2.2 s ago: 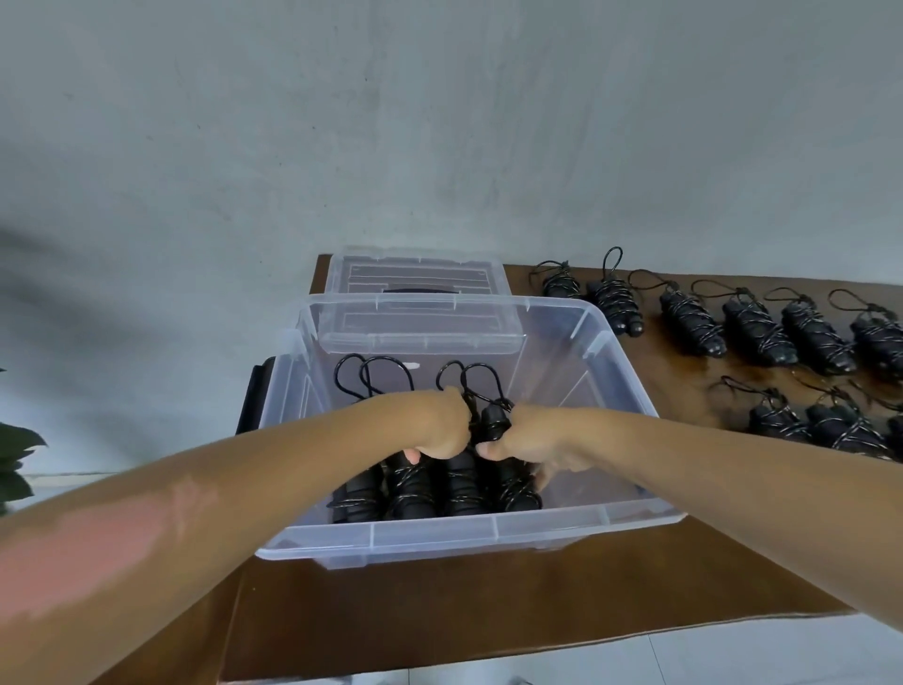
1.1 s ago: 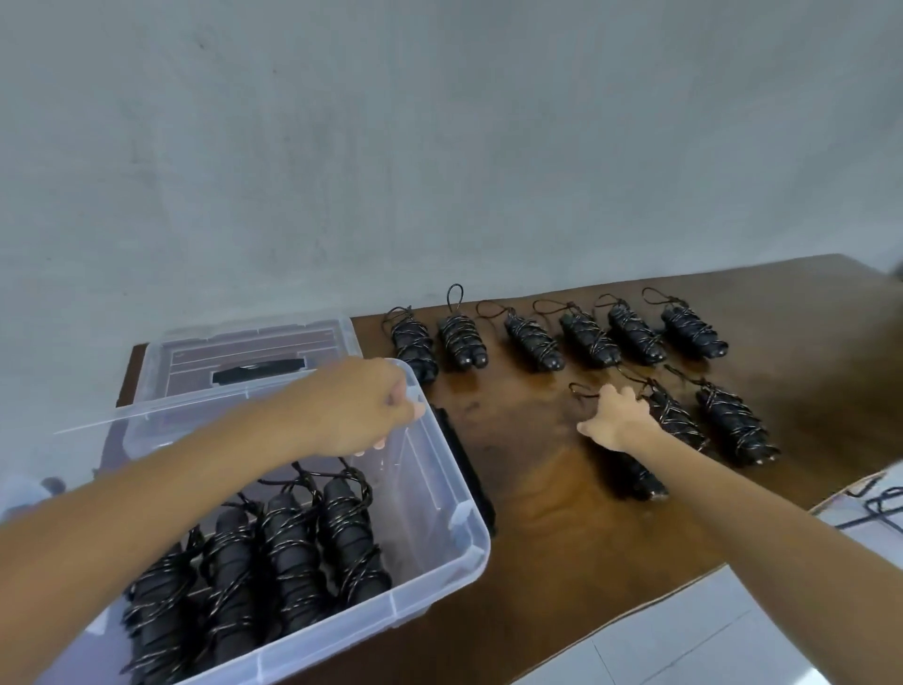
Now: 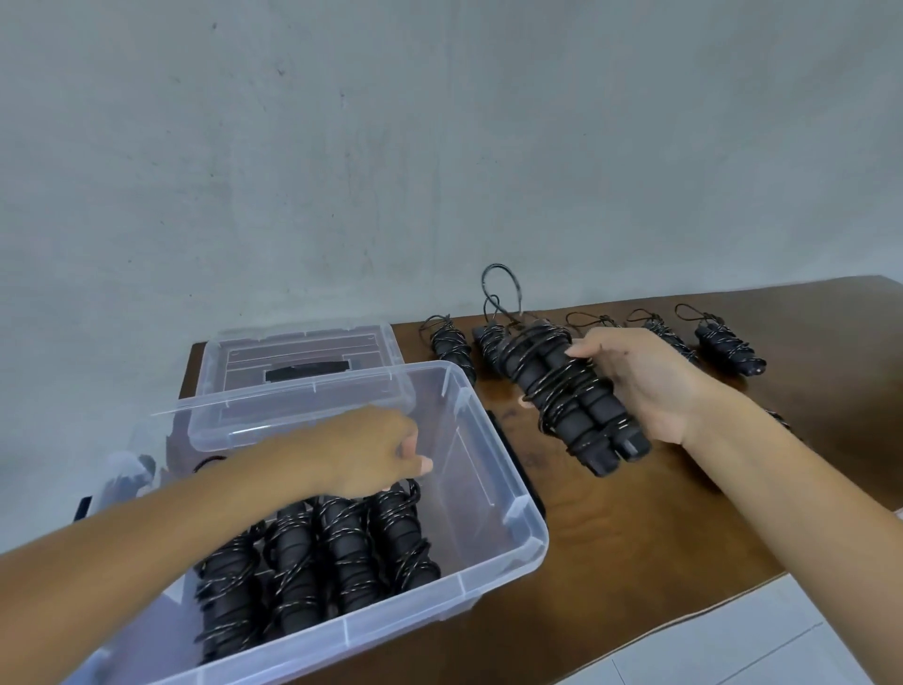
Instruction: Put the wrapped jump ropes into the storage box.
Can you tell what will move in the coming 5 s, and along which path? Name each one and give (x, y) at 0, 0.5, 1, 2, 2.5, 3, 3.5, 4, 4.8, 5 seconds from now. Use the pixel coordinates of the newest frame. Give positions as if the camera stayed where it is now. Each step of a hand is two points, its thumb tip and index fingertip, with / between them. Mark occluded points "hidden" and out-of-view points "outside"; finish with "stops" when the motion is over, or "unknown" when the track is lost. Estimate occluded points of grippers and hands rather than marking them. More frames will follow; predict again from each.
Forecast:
wrapped black jump rope: (570, 397) (467, 488) (414, 506) (431, 525) (427, 533) (424, 535) (420, 534) (432, 509) stops
left hand: (432, 459)/(405, 468) (422, 550)/(443, 515) (400, 584)/(428, 529) (385, 595)/(407, 526) (389, 594)/(413, 520) (336, 634)/(393, 522) (321, 635)/(358, 494) (315, 635)/(350, 506) (330, 564)/(335, 481) (340, 582)/(332, 511)
right hand: (565, 355)/(536, 359) (423, 431)/(438, 449) (394, 450)/(427, 464) (417, 491)/(425, 456) (413, 490)/(415, 484) (441, 560)/(414, 477) (407, 576)/(384, 475) (386, 598)/(354, 474) (396, 574)/(382, 517) (398, 575)/(384, 516)

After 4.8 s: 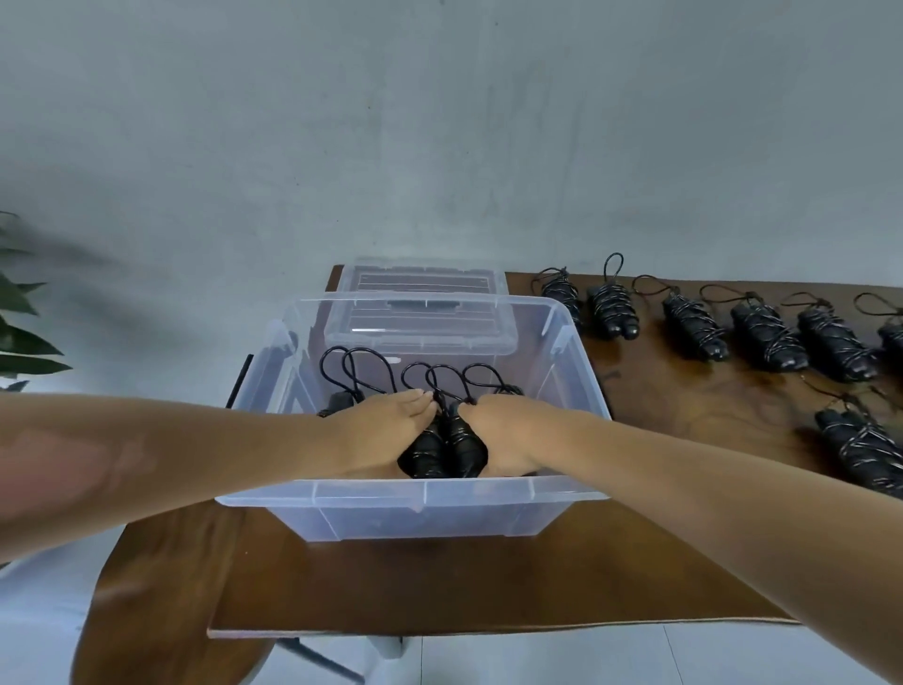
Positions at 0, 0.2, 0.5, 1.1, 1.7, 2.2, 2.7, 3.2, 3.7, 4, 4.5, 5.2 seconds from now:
wrapped black jump rope: (864, 451) (864, 451) (864, 451) (864, 451) (864, 451) (876, 469) (877, 389) (769, 337) (493, 354) (350, 391) (332, 424) (322, 436)
wrapped black jump rope: outside outside outside outside outside outside outside (858, 337) (655, 331) (518, 355) (429, 406) (386, 427)
left hand: (421, 460)/(434, 394) (428, 475)/(428, 418) (505, 377)/(480, 356) (875, 348)/(827, 351) outside/(858, 436) outside/(830, 433) outside/(850, 341) (834, 323)/(751, 275) (551, 332)/(493, 295) (403, 367)/(354, 364) (381, 393)/(335, 376) (341, 420)/(331, 395)
right hand: (476, 482)/(471, 434) (478, 482)/(472, 432) (526, 364)/(524, 329) (880, 353)/(870, 342) outside outside outside (868, 318)/(829, 288) (640, 302)/(597, 275) (489, 329)/(479, 308) (391, 382)/(404, 363) (343, 392)/(408, 374)

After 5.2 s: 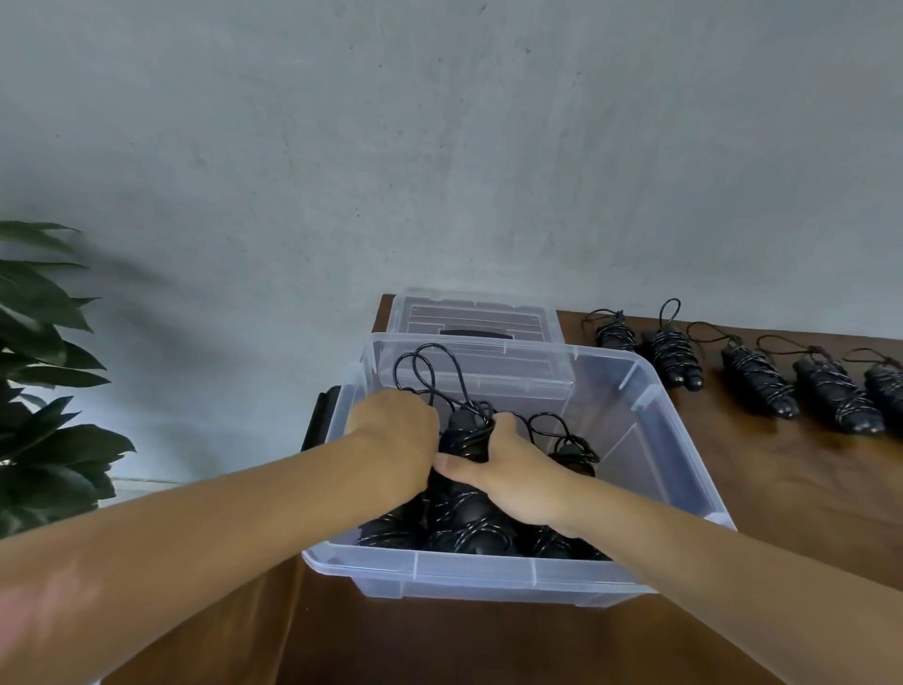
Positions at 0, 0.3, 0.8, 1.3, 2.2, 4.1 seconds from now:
wrapped black jump rope: (468, 483) (468, 483) (444, 481) (440, 488) (436, 521) (436, 521)
left hand: (417, 471)/(404, 442) (431, 467)/(406, 415) (424, 447)/(408, 425) (421, 438)/(408, 430) (515, 347)/(500, 339) (644, 336)/(624, 337)
right hand: (430, 446)/(483, 423) (444, 463)/(471, 418) (412, 460)/(441, 425) (401, 463)/(420, 427) (510, 387)/(509, 392) (672, 326)/(672, 332)

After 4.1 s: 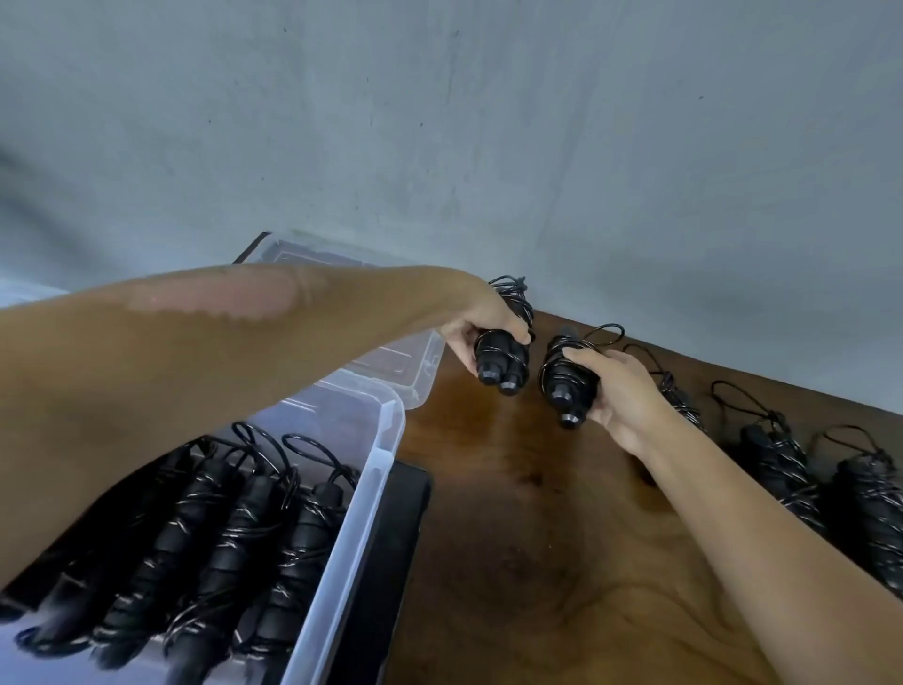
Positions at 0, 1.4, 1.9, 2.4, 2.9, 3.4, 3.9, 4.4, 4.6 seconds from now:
clear plastic storage box: (212, 544) (212, 544) (212, 544) (212, 544) (212, 544) (212, 544) (167, 521) (253, 548) (336, 562)
wrapped black jump rope: (502, 339) outside (32, 552) (110, 555) (82, 563) (87, 547) (72, 553) (192, 595) (287, 612)
wrapped black jump rope: (569, 380) (130, 525) (163, 580) (179, 574) (164, 570) (174, 563) (152, 565) (266, 599) (361, 615)
left hand: (523, 353)/(504, 348) (35, 558)/outside (111, 558)/(8, 541) (170, 588)/(150, 503) (120, 579)/(103, 506) (117, 569)/(131, 470) (112, 566)/(127, 483) (248, 596)/(248, 510) (345, 613)/(340, 516)
right hand: (559, 348)/(585, 352) (108, 439)/(196, 422) (148, 543)/(214, 476) (162, 535)/(222, 486) (145, 500)/(179, 486) (126, 513)/(249, 450) (138, 549)/(172, 511) (258, 586)/(281, 544) (356, 601)/(365, 553)

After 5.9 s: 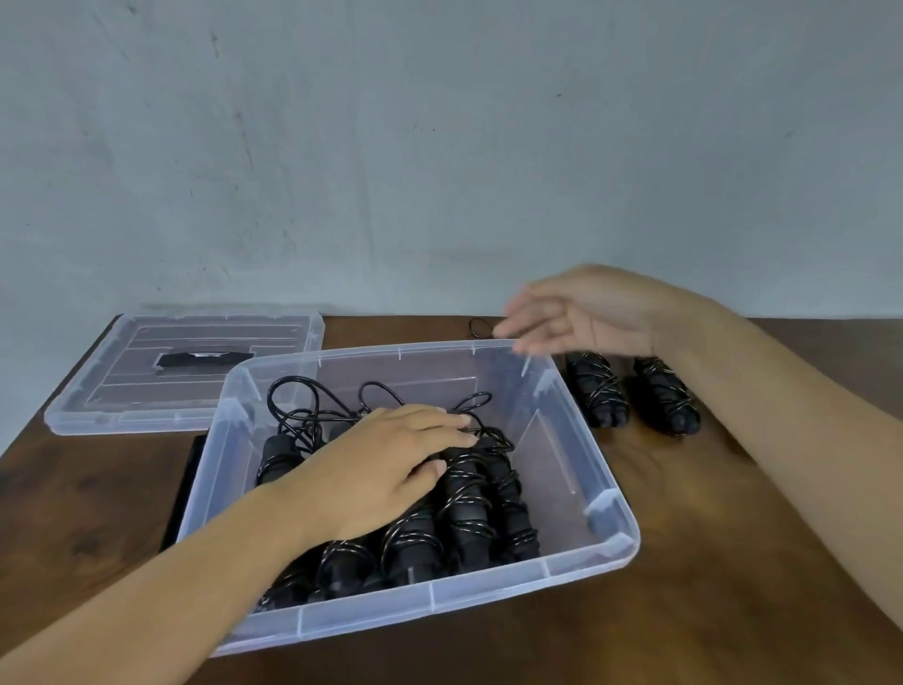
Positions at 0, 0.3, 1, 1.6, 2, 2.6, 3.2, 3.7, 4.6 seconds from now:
wrapped black jump rope: hidden hidden (535, 309) (535, 389) (525, 459) (517, 476) stops
left hand: (444, 453)/(483, 429) (448, 462)/(479, 433) (449, 462)/(477, 434) (463, 473)/(486, 434) (470, 471)/(481, 446) (482, 490)/(478, 454) (475, 504)/(488, 449) (475, 503)/(490, 440) (699, 385)/(660, 379)
right hand: (517, 291)/(506, 313) (517, 356)/(526, 366) (522, 307)/(526, 304) (520, 372)/(511, 368) (503, 418)/(538, 368) (479, 468)/(511, 381) (520, 473)/(509, 454) (510, 455)/(506, 408) (706, 375)/(685, 376)

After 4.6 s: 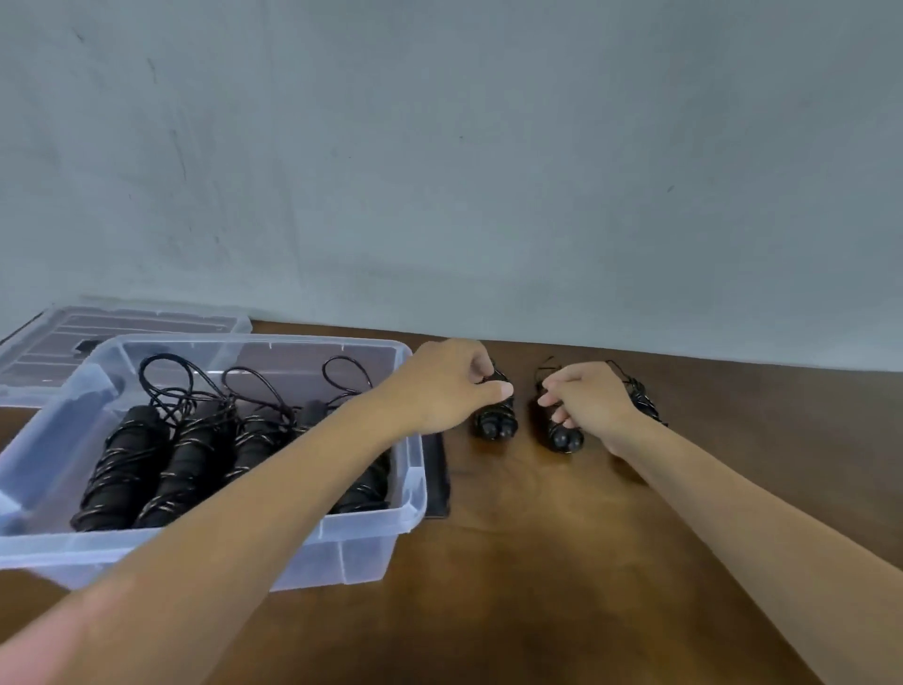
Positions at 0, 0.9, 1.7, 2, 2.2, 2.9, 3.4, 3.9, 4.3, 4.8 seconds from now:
wrapped black jump rope: (492, 407) (491, 404) (522, 351) (452, 322) (349, 342) (182, 452) (161, 490) (172, 494) (176, 490) (176, 488)
wrapped black jump rope: (559, 417) (558, 412) (583, 348) (536, 331) (458, 339) (320, 424) (331, 435) (326, 386) (315, 417) (328, 425)
left hand: (513, 383)/(492, 379) (509, 390)/(479, 400) (554, 356)/(534, 341) (482, 328)/(471, 302) (368, 343)/(373, 305) (171, 493)/(212, 448) (185, 494)/(236, 452) (193, 501)/(238, 465) (196, 512)/(239, 461) (202, 497)/(236, 455)
right hand: (561, 388)/(545, 388) (539, 409)/(569, 379) (586, 347)/(581, 318) (553, 330)/(519, 301) (465, 339)/(436, 316) (302, 422)/(328, 356) (291, 445)/(345, 370) (325, 409)/(314, 315) (312, 433)/(284, 370) (307, 449)/(315, 351)

